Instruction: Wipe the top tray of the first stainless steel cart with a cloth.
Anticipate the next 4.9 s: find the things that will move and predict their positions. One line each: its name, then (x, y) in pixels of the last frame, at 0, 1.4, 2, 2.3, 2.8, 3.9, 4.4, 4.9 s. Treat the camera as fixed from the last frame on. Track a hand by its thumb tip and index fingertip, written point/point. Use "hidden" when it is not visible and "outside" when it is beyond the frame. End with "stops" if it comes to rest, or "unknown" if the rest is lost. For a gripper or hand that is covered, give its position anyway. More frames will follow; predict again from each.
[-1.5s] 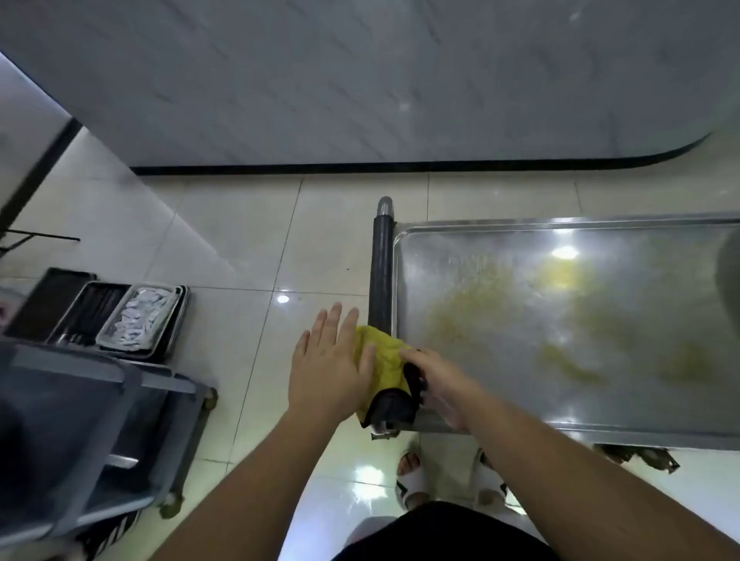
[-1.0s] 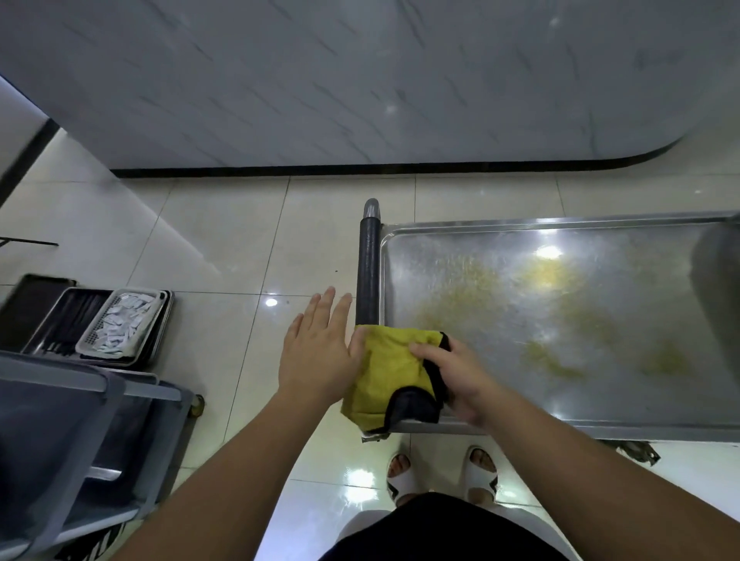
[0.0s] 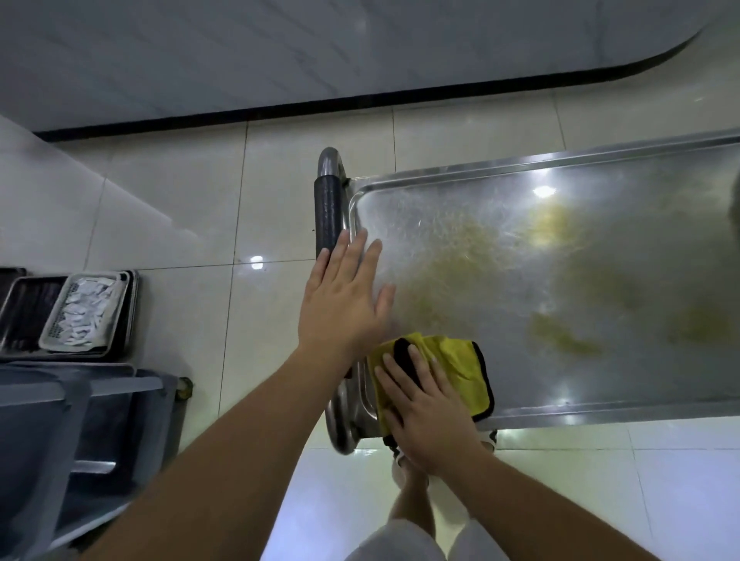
yellow cloth with black trim: (435, 377) (482, 330) (495, 257) (559, 386) (560, 201) (639, 189) (444, 212) (582, 200)
left hand: (387, 279)/(373, 236) (382, 282)/(366, 245) (387, 281)/(364, 246) (389, 286)/(368, 248) (393, 289)/(369, 252) (400, 295)/(373, 259) (396, 296)/(372, 259) (394, 295)/(373, 264)
right hand: (387, 407)/(381, 367) (446, 347)/(438, 314) (456, 268)/(452, 239) (519, 406)/(508, 366) (522, 205)/(518, 178) (596, 188)/(598, 164) (408, 215)/(411, 187) (540, 198)/(549, 173)

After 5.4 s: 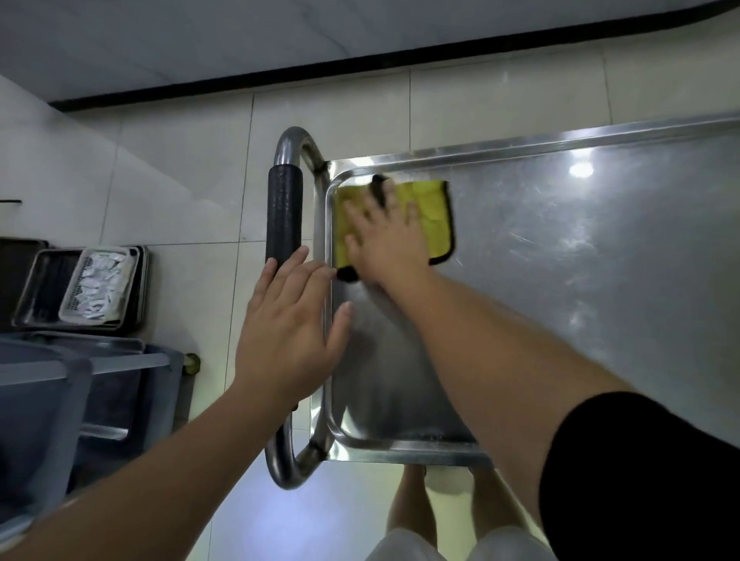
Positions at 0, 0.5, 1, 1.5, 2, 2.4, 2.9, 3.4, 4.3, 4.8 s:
yellow cloth with black trim: (393, 226) (649, 240) (401, 292) (707, 317) (390, 372) (596, 370) (437, 412) (551, 423) (693, 428) (717, 421)
left hand: (344, 302)/(331, 273) (344, 302)/(333, 275) (343, 300)/(329, 275) (347, 301)/(330, 261) (349, 303)/(329, 251) (344, 301)/(328, 256) (346, 300)/(328, 257) (344, 305)/(328, 259) (522, 402)/(508, 350) (621, 375)/(591, 329)
right hand: (351, 236)/(353, 199) (592, 235)/(605, 199) (354, 304)/(360, 261) (644, 301)/(669, 268) (343, 393)/(344, 344) (541, 383)/(546, 333) (384, 429)/(393, 378) (500, 443)/(499, 394) (626, 435)/(629, 378) (669, 443)/(654, 389)

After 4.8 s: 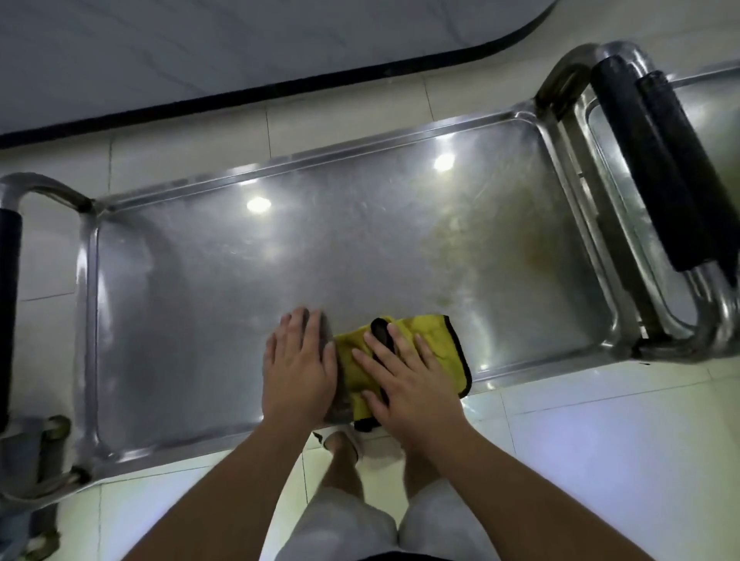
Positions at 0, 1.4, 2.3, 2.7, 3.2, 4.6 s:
yellow cloth with black trim: (401, 364) (476, 237) (369, 211) (452, 137) (586, 325) (428, 151)
right hand: (367, 389)/(360, 349) (437, 230)/(461, 202) (336, 232)/(332, 199) (414, 142)/(422, 112) (548, 347)/(551, 312) (390, 160)/(395, 131)

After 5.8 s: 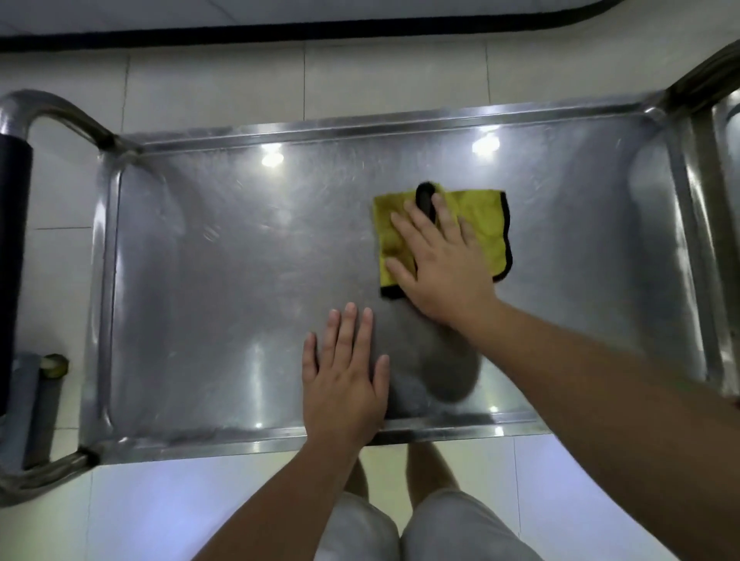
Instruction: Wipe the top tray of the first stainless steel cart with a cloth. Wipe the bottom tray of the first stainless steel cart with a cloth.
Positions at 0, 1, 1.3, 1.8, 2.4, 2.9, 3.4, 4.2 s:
yellow cloth with black trim: (443, 237) (427, 514) (440, 553) outside outside (324, 475) (275, 399) (333, 354)
left hand: (379, 356)/(361, 312) (310, 420)/(308, 375) (278, 492)/(278, 443) outside outside/(193, 553) (215, 490)/(201, 462) (191, 420)/(187, 413) (183, 406)/(184, 404)
right hand: (391, 259)/(398, 218) (399, 490)/(419, 472) (408, 533)/(430, 504) outside outside (285, 467)/(301, 448) (242, 396)/(253, 382) (301, 352)/(308, 327)

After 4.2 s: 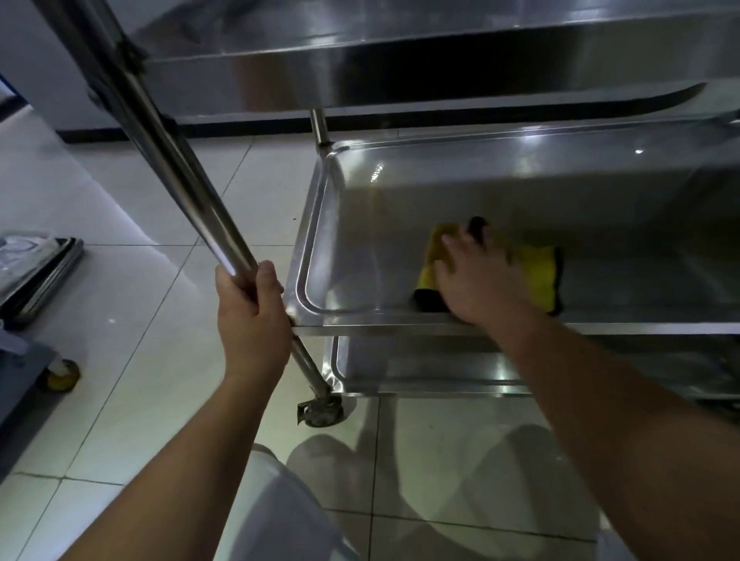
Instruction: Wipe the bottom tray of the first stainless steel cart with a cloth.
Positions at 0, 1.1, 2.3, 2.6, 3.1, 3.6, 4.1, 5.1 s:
yellow cloth with black trim: (490, 272) (520, 225) (552, 278) (379, 274) (643, 246) (567, 280) (589, 275) (618, 236)
left hand: (262, 264)/(260, 273) (264, 267)/(265, 276) (260, 265)/(259, 275) (261, 268)/(257, 274) (263, 264)/(257, 273) (316, 344)/(293, 336) (533, 265)/(515, 249) (558, 275)/(524, 247)
right hand: (441, 259)/(447, 235) (472, 204)/(488, 201) (505, 279)/(514, 279) (336, 290)/(326, 261) (583, 234)/(590, 210) (506, 280)/(501, 245) (533, 282)/(522, 245) (572, 246)/(558, 214)

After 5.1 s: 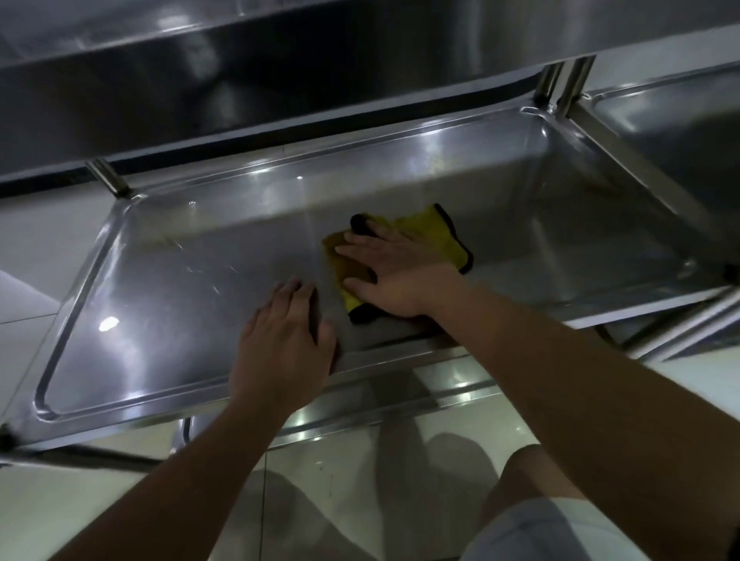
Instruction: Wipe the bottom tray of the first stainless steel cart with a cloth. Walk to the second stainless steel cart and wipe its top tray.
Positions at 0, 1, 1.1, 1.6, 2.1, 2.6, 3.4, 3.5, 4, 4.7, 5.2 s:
yellow cloth with black trim: (395, 257) (447, 288) (450, 280) (651, 250) (469, 324) (413, 373) hidden hidden hidden outside outside
left hand: (325, 317)/(307, 285) (320, 322)/(306, 285) (321, 320)/(306, 284) (321, 322)/(306, 289) (319, 319)/(308, 285) (271, 375)/(279, 339) unknown
right hand: (345, 279)/(339, 242) (382, 308)/(381, 264) (392, 303)/(388, 261) (572, 234)/(598, 213) (402, 314)/(428, 312) (320, 367)/(361, 368) unknown

